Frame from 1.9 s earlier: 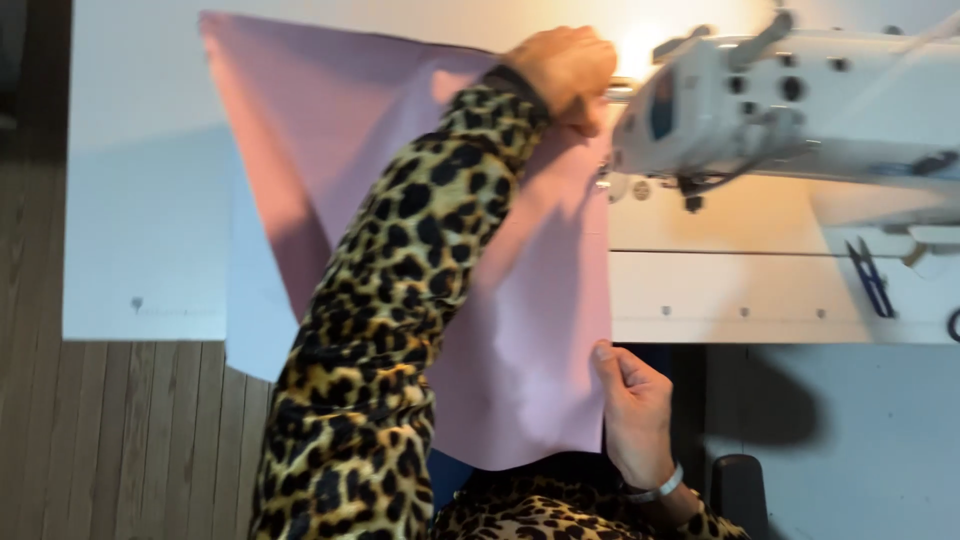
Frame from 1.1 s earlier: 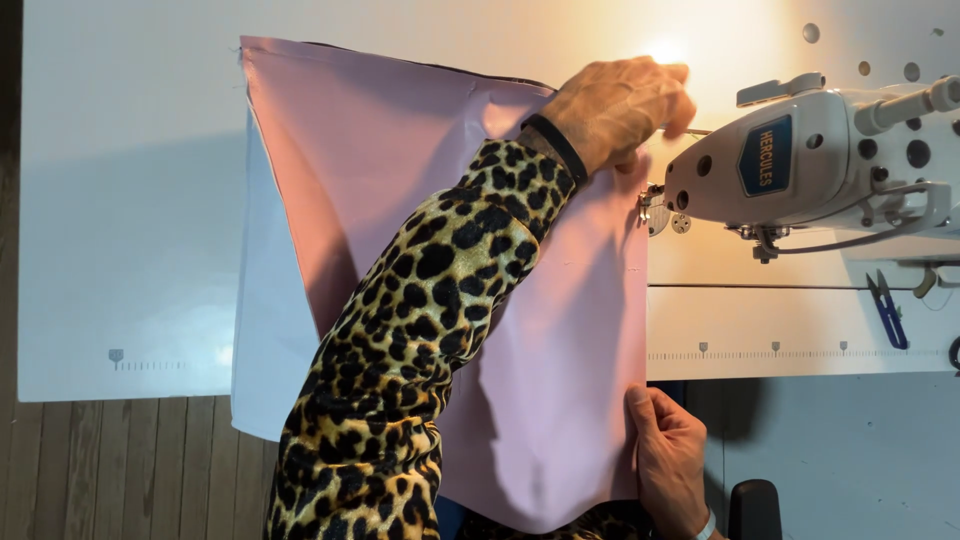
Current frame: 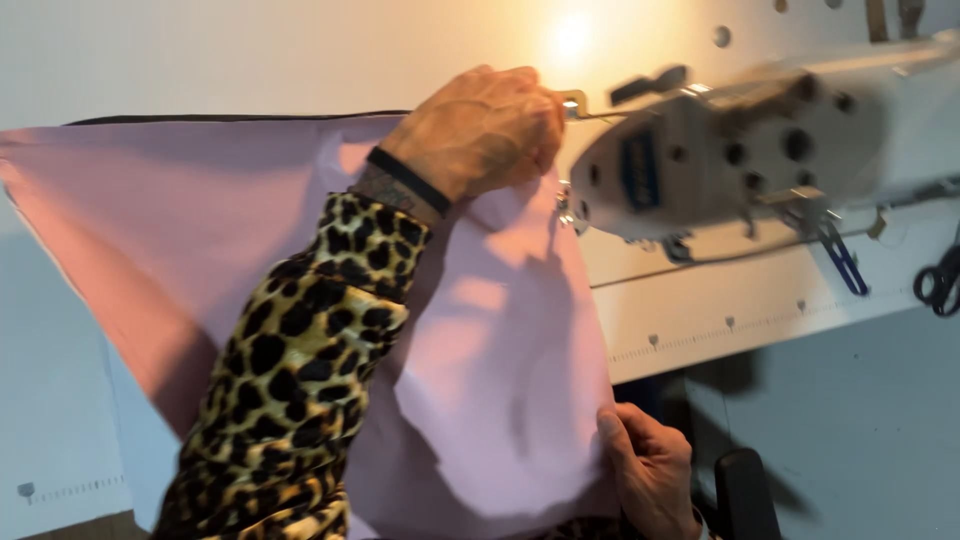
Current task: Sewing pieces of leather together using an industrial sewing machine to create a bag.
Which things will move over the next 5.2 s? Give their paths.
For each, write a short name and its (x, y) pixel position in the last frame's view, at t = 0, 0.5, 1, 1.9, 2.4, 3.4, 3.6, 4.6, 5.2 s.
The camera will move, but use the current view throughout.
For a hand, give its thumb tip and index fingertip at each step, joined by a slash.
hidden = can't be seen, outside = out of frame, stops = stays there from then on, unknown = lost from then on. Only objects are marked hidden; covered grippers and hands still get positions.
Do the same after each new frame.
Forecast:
pink and white layered leather bag panels: (367, 322) (434, 353) (470, 367) (441, 337) (408, 358) (400, 324) (395, 317) (401, 303) (396, 314)
left hand: (532, 163)/(529, 178) outside/(589, 438) (550, 464)/(541, 426) (493, 514)/(582, 430) (580, 497)/(603, 433) (579, 411)/(594, 357) (580, 411)/(592, 358) (559, 305)/(570, 263) (572, 317)/(584, 269)
right hand: (606, 414)/(592, 422) (609, 408)/(582, 428) (622, 471)/(548, 421) (567, 384)/(577, 356) (579, 366)/(574, 357) (594, 371)/(572, 365) (590, 369)/(570, 366) (589, 386)/(571, 381) (600, 283)/(594, 275)

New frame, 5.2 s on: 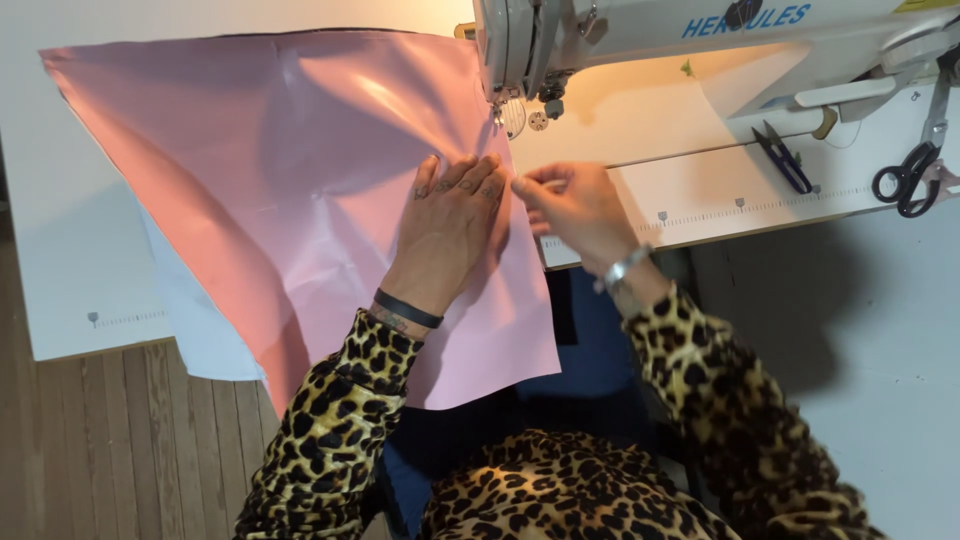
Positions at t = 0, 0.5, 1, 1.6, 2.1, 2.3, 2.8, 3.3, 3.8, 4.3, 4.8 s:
pink and white layered leather bag panels: (338, 210) (335, 203) (359, 209) (345, 202) (339, 198) (342, 205) (339, 208) (338, 200) (350, 199) (362, 212) (347, 204)
left hand: (493, 211)/(499, 168) (442, 66)/(453, 41) (481, 65)/(461, 40) (471, 55)/(461, 38) (472, 47)/(460, 38) (473, 42)/(462, 35) (473, 47)/(459, 40) (473, 47)/(462, 35) (483, 43)/(459, 19) (468, 62)/(449, 23) (468, 47)/(449, 15)
right hand: (519, 182)/(525, 183) (512, 155)/(513, 145) (514, 157)/(507, 139) (512, 159)/(502, 137) (506, 158)/(502, 144) (506, 158)/(500, 145) (506, 159)/(499, 146) (501, 156)/(499, 143) (495, 199)/(513, 171) (503, 204)/(516, 205) (513, 214)/(519, 236)

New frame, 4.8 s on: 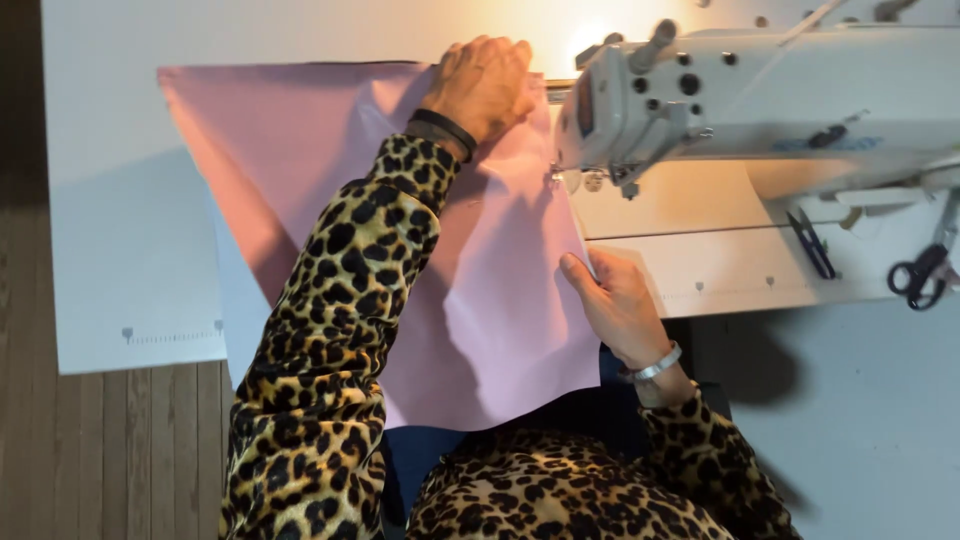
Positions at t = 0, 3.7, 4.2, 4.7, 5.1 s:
pink and white layered leather bag panels: (402, 233) (425, 236) (412, 248) stops
left hand: (533, 99)/(519, 67) (548, 87)/(554, 54) (625, 46)/(632, 76) (626, 55)/(592, 75) (644, 45)/(601, 71)
right hand: (565, 261)/(565, 280) outside (715, 282)/(703, 295) (705, 292)/(698, 302) (708, 293)/(701, 298)

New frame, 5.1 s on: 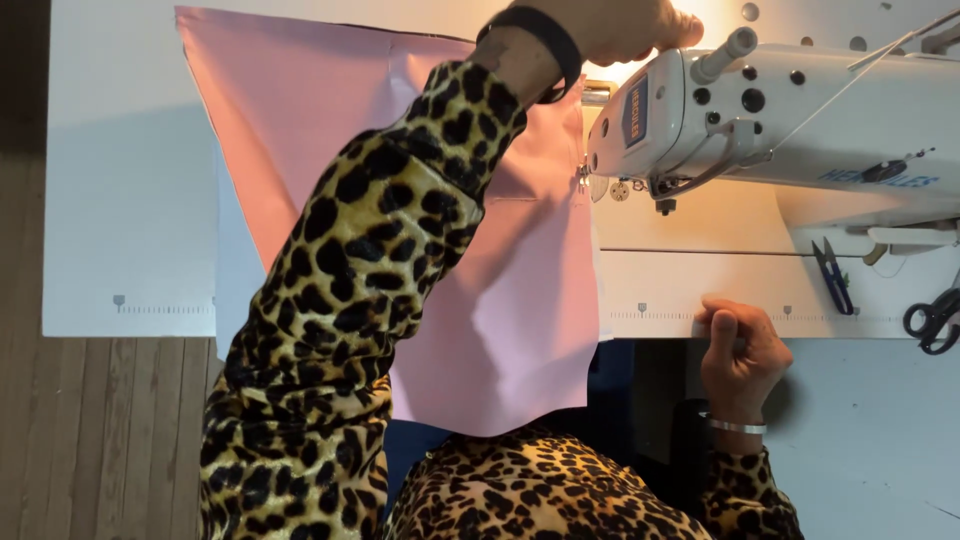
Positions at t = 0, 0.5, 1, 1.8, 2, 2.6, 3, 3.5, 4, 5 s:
pink and white layered leather bag panels: (417, 210) (417, 210) (420, 218) (419, 225) (424, 231) (437, 230) (419, 221) (414, 216) (414, 226) (408, 224)
left hand: (700, 24)/(646, 49) (662, 48)/(658, 59) (614, 115)/(588, 79) (556, 203)/(572, 190) (559, 198)/(573, 184) (560, 202)/(576, 179) (544, 208)/(568, 162) (537, 215)/(560, 171) (541, 214)/(565, 171) (541, 219)/(566, 164)
right hand: (723, 306)/(713, 309) (728, 309)/(720, 307) (634, 247)/(631, 213) (618, 226)/(591, 197) (627, 226)/(597, 195) (729, 54)/(702, 22) outside outside/(696, 52) (739, 8)/(678, 72) outside/(674, 70)

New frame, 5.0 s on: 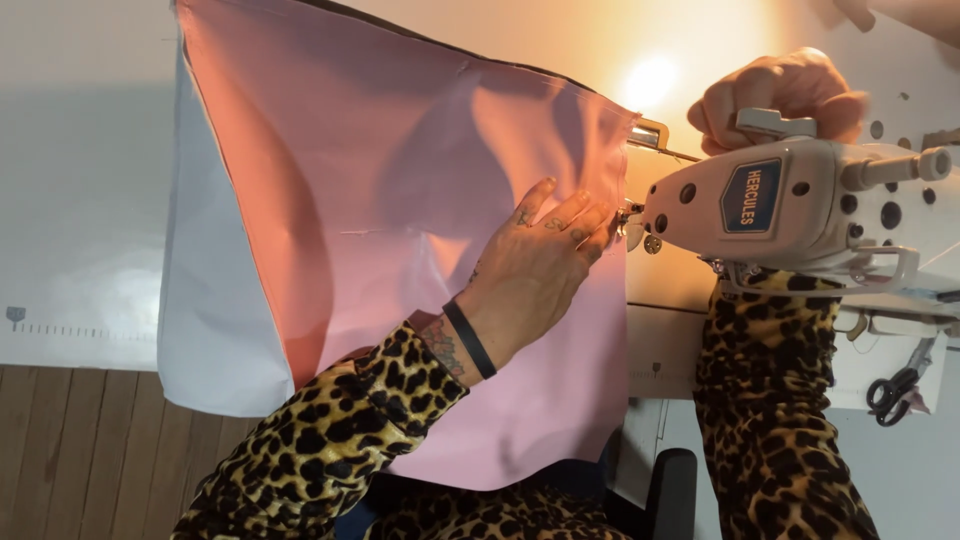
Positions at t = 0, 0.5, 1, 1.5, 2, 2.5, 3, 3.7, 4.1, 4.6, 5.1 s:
pink and white layered leather bag panels: (427, 255) (425, 260) (473, 257) (487, 251) (467, 266) (474, 274) (482, 279) (474, 275) (481, 275) (477, 289) (474, 288)
left hand: (573, 267)/(610, 214) (576, 269)/(597, 239) (612, 265)/(644, 227) (624, 256)/(662, 216) (609, 275)/(645, 240) (612, 281)/(650, 244) (620, 271)/(658, 236) (611, 275)/(651, 237) (615, 281)/(654, 244) stops
right hand: (845, 97)/(752, 146) (740, 166)/(703, 213) (738, 330)/(741, 352) (683, 367)/(726, 335) (705, 358)/(706, 338) (697, 371)/(711, 341) (707, 351)/(708, 345) (687, 333)/(680, 324) (708, 327)/(696, 317) (712, 325)/(698, 312) (815, 373)/(787, 340)

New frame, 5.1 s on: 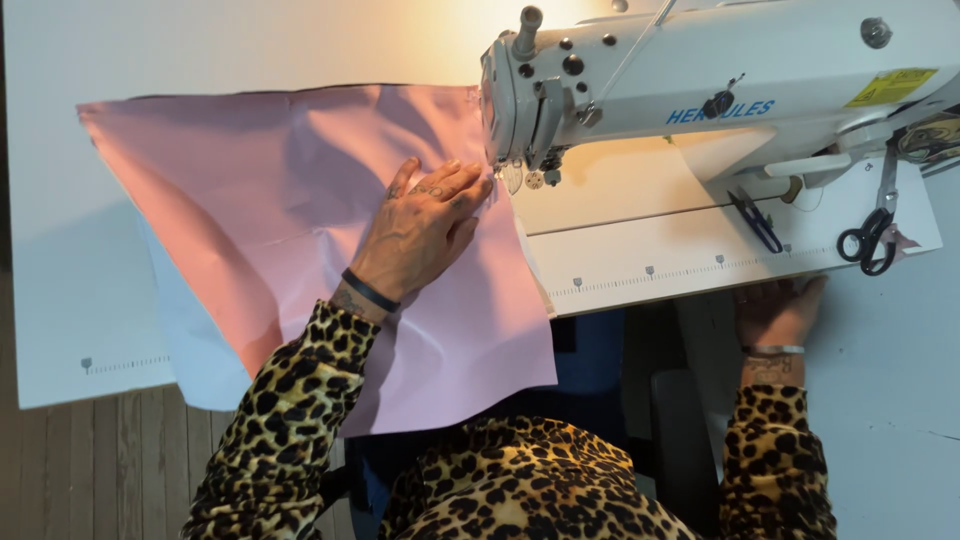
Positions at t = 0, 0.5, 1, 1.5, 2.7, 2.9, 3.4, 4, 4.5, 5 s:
pink and white layered leather bag panels: (338, 247) (338, 258) (331, 246) (323, 234) (344, 241) (346, 241) (345, 254) (339, 250) (344, 245) (347, 260)
left hand: (470, 220)/(485, 180) (468, 224)/(480, 190) (465, 223)/(480, 177) (470, 221)/(479, 170) (508, 389)/(527, 334) (496, 389)/(506, 342) (513, 395)/(518, 346) (526, 381)/(519, 363) (507, 377)/(528, 330) (492, 356)/(507, 333)
right hand: (821, 273)/(781, 252) (842, 327)/(799, 326) (513, 301)/(543, 299) (510, 310)/(542, 301) (548, 333)/(538, 313) (549, 334)/(539, 319) (547, 345)/(542, 327) (544, 342)/(540, 328) (556, 336)/(551, 327) (542, 333)/(543, 318)

